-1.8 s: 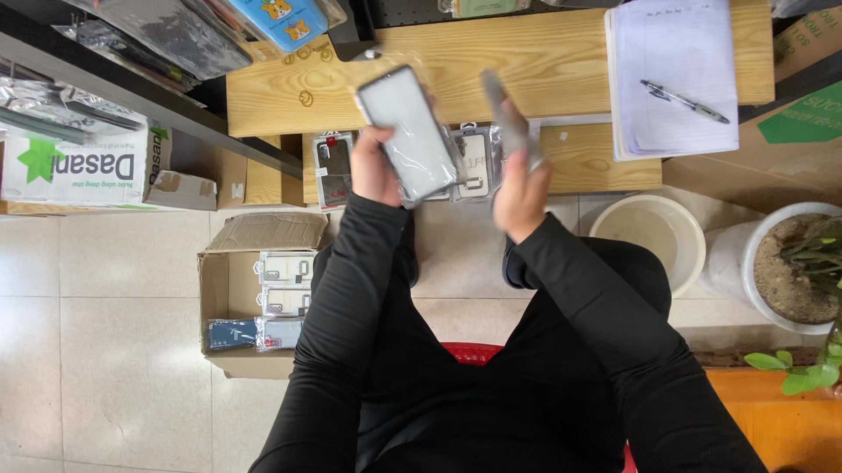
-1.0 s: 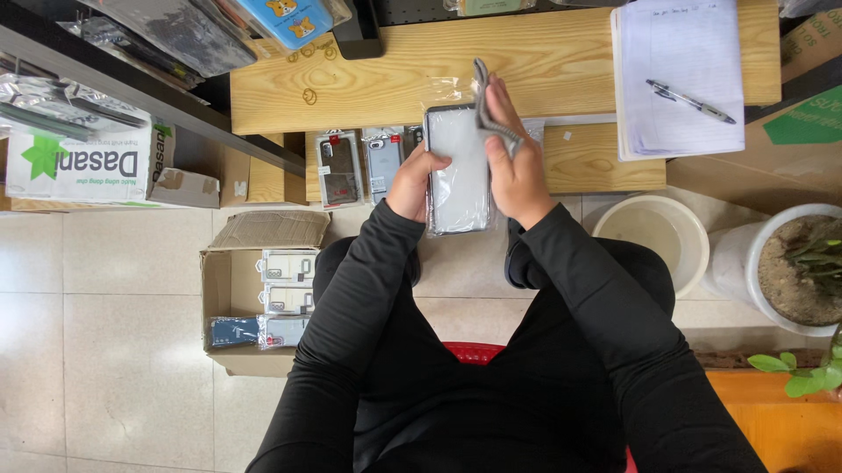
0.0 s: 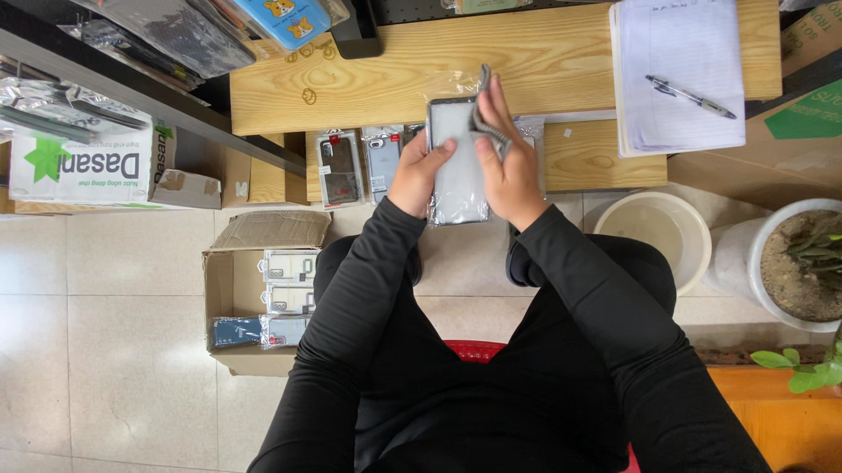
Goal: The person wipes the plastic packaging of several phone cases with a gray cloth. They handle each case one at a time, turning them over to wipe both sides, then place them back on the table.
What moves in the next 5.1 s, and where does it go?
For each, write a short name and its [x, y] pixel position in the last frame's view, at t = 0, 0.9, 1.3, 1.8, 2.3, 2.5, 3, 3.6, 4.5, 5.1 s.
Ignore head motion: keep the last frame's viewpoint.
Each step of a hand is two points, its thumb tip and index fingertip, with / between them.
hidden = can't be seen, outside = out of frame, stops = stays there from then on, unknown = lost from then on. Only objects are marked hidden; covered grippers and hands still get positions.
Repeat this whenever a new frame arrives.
black Nike phone case in plastic sleeve: [457, 159] [464, 142] [476, 181] [456, 171] [460, 165] [457, 174] [458, 188] [465, 183] [475, 189] [462, 208]
gray cloth: [485, 116] [464, 133] [489, 130] [472, 129] [476, 141] [504, 134] [471, 122] [486, 118] [500, 113] [469, 139]
left hand: [454, 143]/[459, 136] [414, 133]/[457, 117] [483, 176]/[482, 128] [467, 159]/[474, 142] [467, 165]/[474, 134] [463, 165]/[474, 127] [463, 174]/[473, 131] [471, 179]/[471, 137] [471, 195]/[479, 123] [465, 190]/[471, 156]
right hand: [482, 145]/[479, 99] [432, 188]/[428, 135] [516, 154]/[486, 114] [466, 168]/[454, 133] [485, 132]/[478, 114] [528, 118]/[511, 137] [477, 157]/[461, 131] [495, 139]/[487, 110] [511, 127]/[501, 119] [463, 193]/[437, 162]

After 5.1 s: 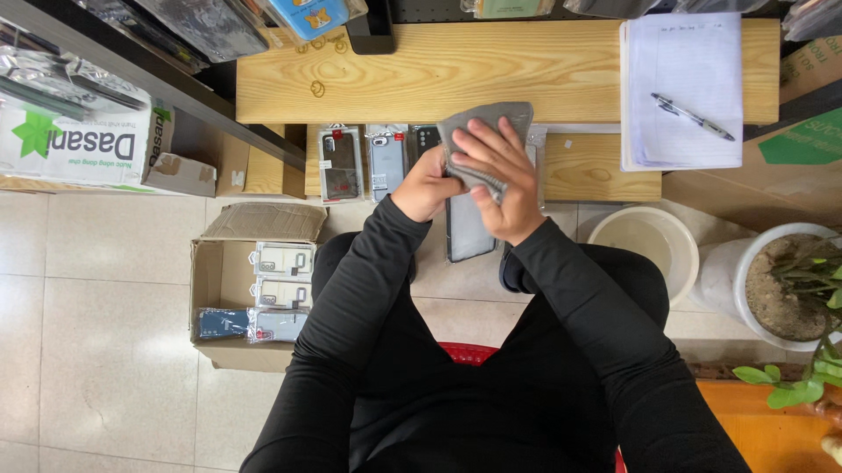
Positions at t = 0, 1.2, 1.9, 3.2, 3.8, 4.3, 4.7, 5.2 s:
black Nike phone case in plastic sleeve: [468, 210] [465, 199] [463, 180] [422, 96] [450, 112] [483, 136] [472, 99] [519, 188]
gray cloth: [487, 142] [475, 138] [516, 141] [503, 161] [485, 137] [542, 126] [470, 148] [544, 112]
left hand: [472, 192]/[482, 159] [465, 179]/[467, 111] [446, 171]/[455, 99] [432, 119]/[431, 108] [445, 140]/[449, 118] [462, 144]/[476, 131] [428, 125]/[464, 125] [520, 197]/[527, 163]
right hand: [478, 195]/[451, 162] [476, 173]/[470, 131] [549, 116]/[530, 120] [512, 140]/[512, 151] [476, 171]/[472, 124] [587, 108]/[559, 87] [426, 209]/[432, 149] [550, 117]/[542, 78]

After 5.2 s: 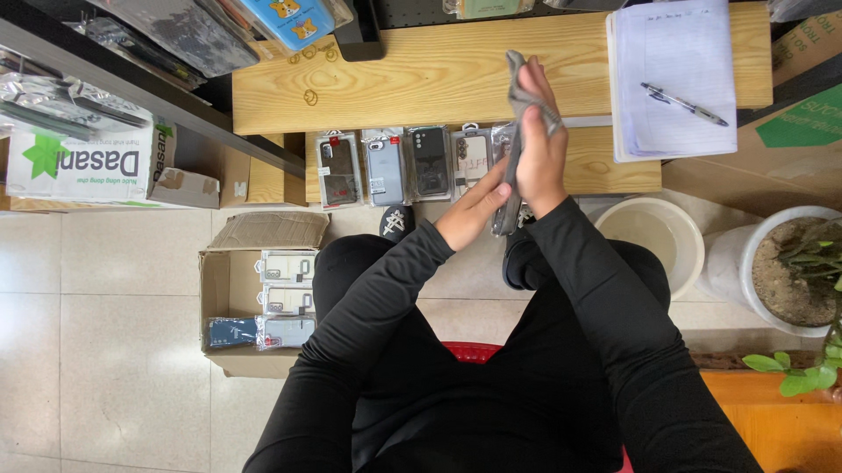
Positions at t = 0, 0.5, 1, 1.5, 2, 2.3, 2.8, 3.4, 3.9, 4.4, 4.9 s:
black Nike phone case in plastic sleeve: [508, 184] [453, 95] [449, 69] [454, 75] stops
gray cloth: [526, 108] [589, 97] [580, 100] [555, 103] [501, 130] [578, 119] [605, 106] [621, 70] [569, 97] [500, 90] [435, 167]
pink glitter phone case in zip bag: [520, 169] [520, 169] [520, 169] [520, 169] [520, 169] [520, 169] [539, 149] [550, 146] [469, 108] [440, 159] [395, 82]
left hand: [508, 192]/[516, 159] [463, 135]/[441, 107] [473, 94]/[430, 78] [492, 100]/[481, 81] [467, 104]/[462, 113] [516, 186]/[501, 195] [523, 193]/[496, 200] [527, 217]/[517, 183] [482, 152]/[483, 120] [456, 159]/[482, 127] [395, 117]/[408, 90]
right hand: [532, 112]/[523, 74] [667, 84]/[612, 70] [654, 78]/[609, 75] [617, 70]/[588, 77] [539, 101]/[524, 98] [610, 90]/[594, 98] [652, 78]/[634, 76] [638, 59]/[627, 55] [578, 101]/[569, 85] [462, 160]/[462, 98] [430, 226]/[406, 190]

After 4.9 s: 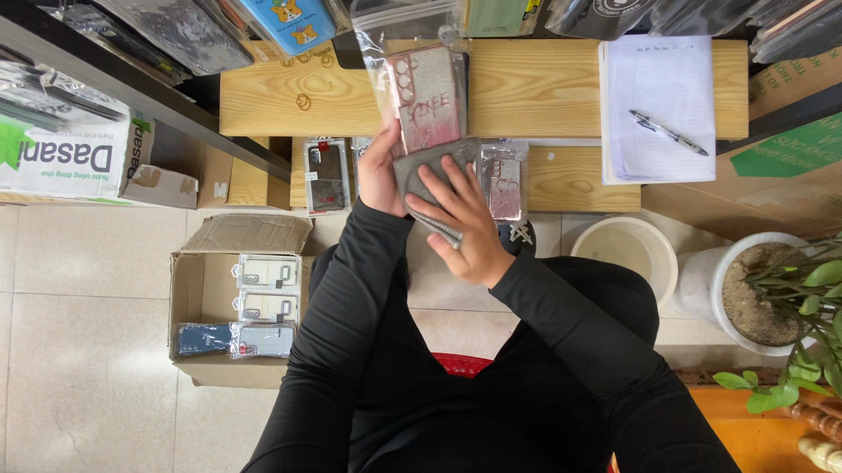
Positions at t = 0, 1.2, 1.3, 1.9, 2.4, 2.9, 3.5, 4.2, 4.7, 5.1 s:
gray cloth: [437, 181] [534, 140] [549, 133] [522, 171] [485, 171] [470, 159] [455, 165] [493, 162] [538, 148] [560, 107]
pink glitter phone case in zip bag: [424, 102] [391, 89] [388, 87] [498, 146] [493, 129] [469, 126] [454, 118] [470, 129] [461, 131] [517, 151]
left hand: [396, 127]/[411, 101] [361, 117]/[329, 85] [356, 112]/[334, 81] [435, 138]/[442, 133] [413, 125]/[426, 115] [394, 120]/[411, 101] [378, 117]/[398, 100] [399, 125]/[408, 106] [406, 118]/[410, 108] [456, 150]/[455, 120]
right hand: [429, 241]/[406, 203] [561, 145]/[566, 130] [581, 140]/[581, 124] [543, 131]/[523, 132] [483, 172]/[476, 168] [472, 173]/[486, 182] [467, 179]/[466, 168] [519, 143]/[521, 169] [572, 118]/[567, 149] [541, 141]/[553, 145]

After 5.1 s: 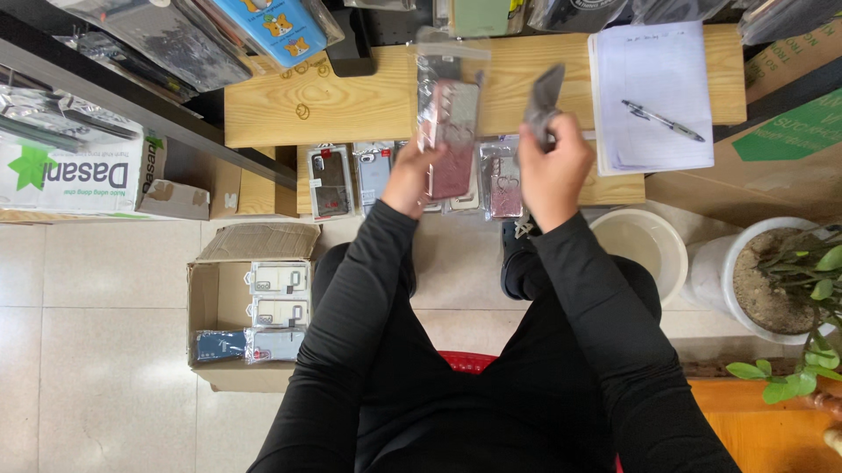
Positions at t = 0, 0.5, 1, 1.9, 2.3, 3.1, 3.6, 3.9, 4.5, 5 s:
gray cloth: [543, 102] [480, 130] [452, 202] [462, 153] [436, 182] [460, 158] [441, 179] [467, 188] [482, 180] [484, 166]
pink glitter phone case in zip bag: [451, 138] [461, 182] [389, 113] [458, 115] [406, 113] [447, 115] [394, 105] [406, 107] [420, 105] [425, 118]
left hand: [447, 150]/[445, 122] [433, 160]/[464, 147] [375, 131]/[372, 100] [424, 152]/[451, 127] [379, 124]/[375, 90] [419, 147]/[411, 103] [364, 119]/[352, 90] [377, 121]/[372, 97] [450, 145]/[444, 141] [465, 148]/[455, 137]
right hand: [528, 137]/[539, 140] [448, 187]/[443, 138] [454, 184]/[431, 160] [437, 207]/[429, 162] [447, 205]/[422, 197] [445, 211]/[423, 189] [434, 227]/[417, 215] [505, 152]/[488, 148] [511, 163]/[496, 149] [503, 164]/[484, 141]

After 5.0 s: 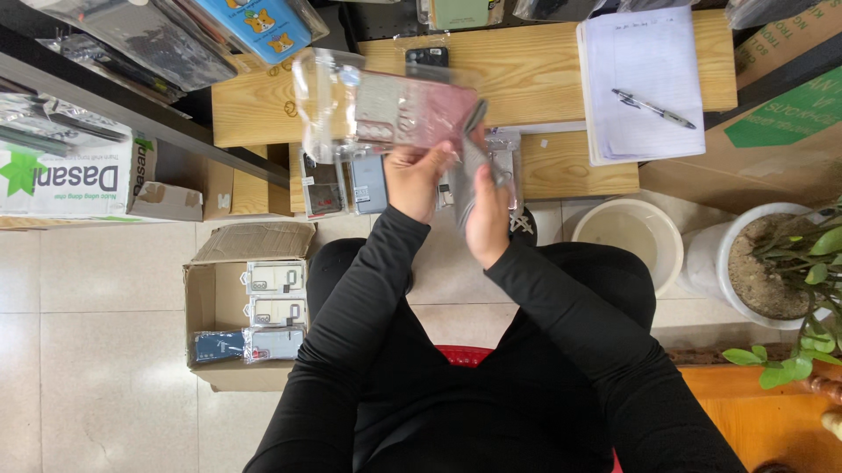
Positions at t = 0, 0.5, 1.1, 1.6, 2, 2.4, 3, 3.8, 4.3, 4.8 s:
gray cloth: [471, 160] [472, 166] [494, 145] [498, 129] [492, 144] [484, 157] [505, 137] [509, 136] [447, 153] [487, 122]
pink glitter phone case in zip bag: [412, 113] [406, 107] [399, 107] [421, 135] [402, 120] [387, 121] [428, 141] [436, 130] [420, 103] [471, 183]
left hand: [454, 143]/[444, 131] [443, 144]/[436, 136] [435, 145]/[428, 132] [477, 172]/[462, 147] [446, 152]/[429, 122] [436, 146]/[417, 120] [467, 180]/[456, 148] [468, 178]/[464, 145] [389, 136]/[426, 110] [482, 194]/[500, 160]
right hand: [490, 158]/[471, 135] [497, 154]/[469, 138] [519, 137]/[504, 124] [509, 154]/[501, 110] [535, 153]/[515, 145] [501, 155]/[482, 135] [525, 124]/[498, 112] [546, 121]/[520, 112] [413, 210]/[405, 162] [486, 148]/[482, 104]

